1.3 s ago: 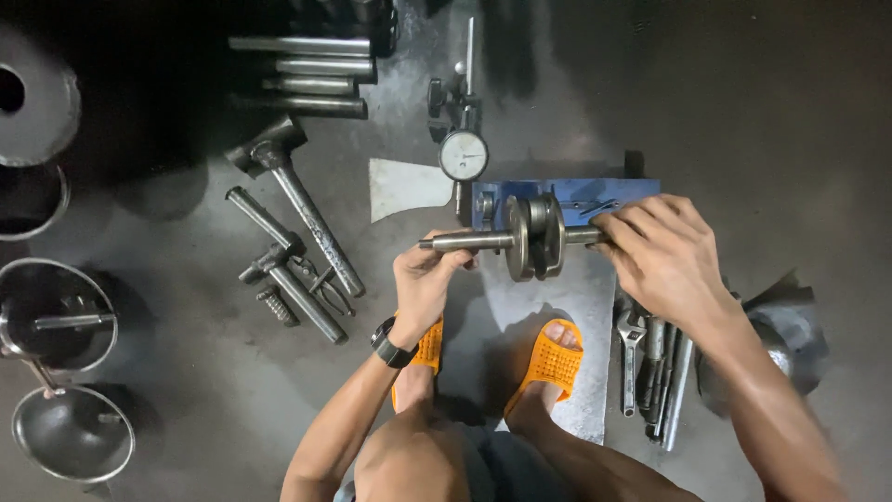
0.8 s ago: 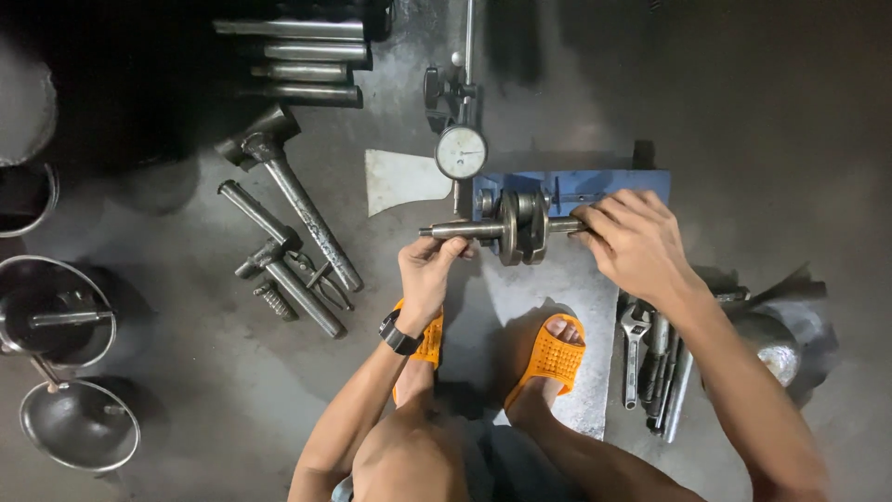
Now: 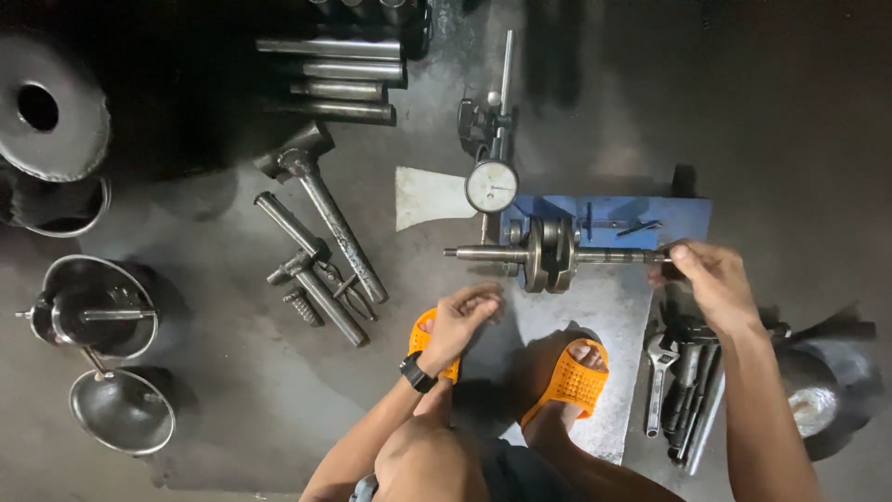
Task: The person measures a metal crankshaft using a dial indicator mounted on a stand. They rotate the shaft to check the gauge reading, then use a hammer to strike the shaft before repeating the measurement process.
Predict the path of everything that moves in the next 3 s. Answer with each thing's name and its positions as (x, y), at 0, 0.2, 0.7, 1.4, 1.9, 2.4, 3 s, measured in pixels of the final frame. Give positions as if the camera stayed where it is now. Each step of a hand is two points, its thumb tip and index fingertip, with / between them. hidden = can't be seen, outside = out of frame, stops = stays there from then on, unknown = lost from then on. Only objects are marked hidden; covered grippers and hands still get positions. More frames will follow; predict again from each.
right hand: (669, 248)/(653, 260) (659, 254)/(650, 268) (656, 254)/(646, 256) (651, 266)/(644, 248) (650, 260)/(647, 255) (644, 275)/(648, 242) (648, 269)/(645, 250)

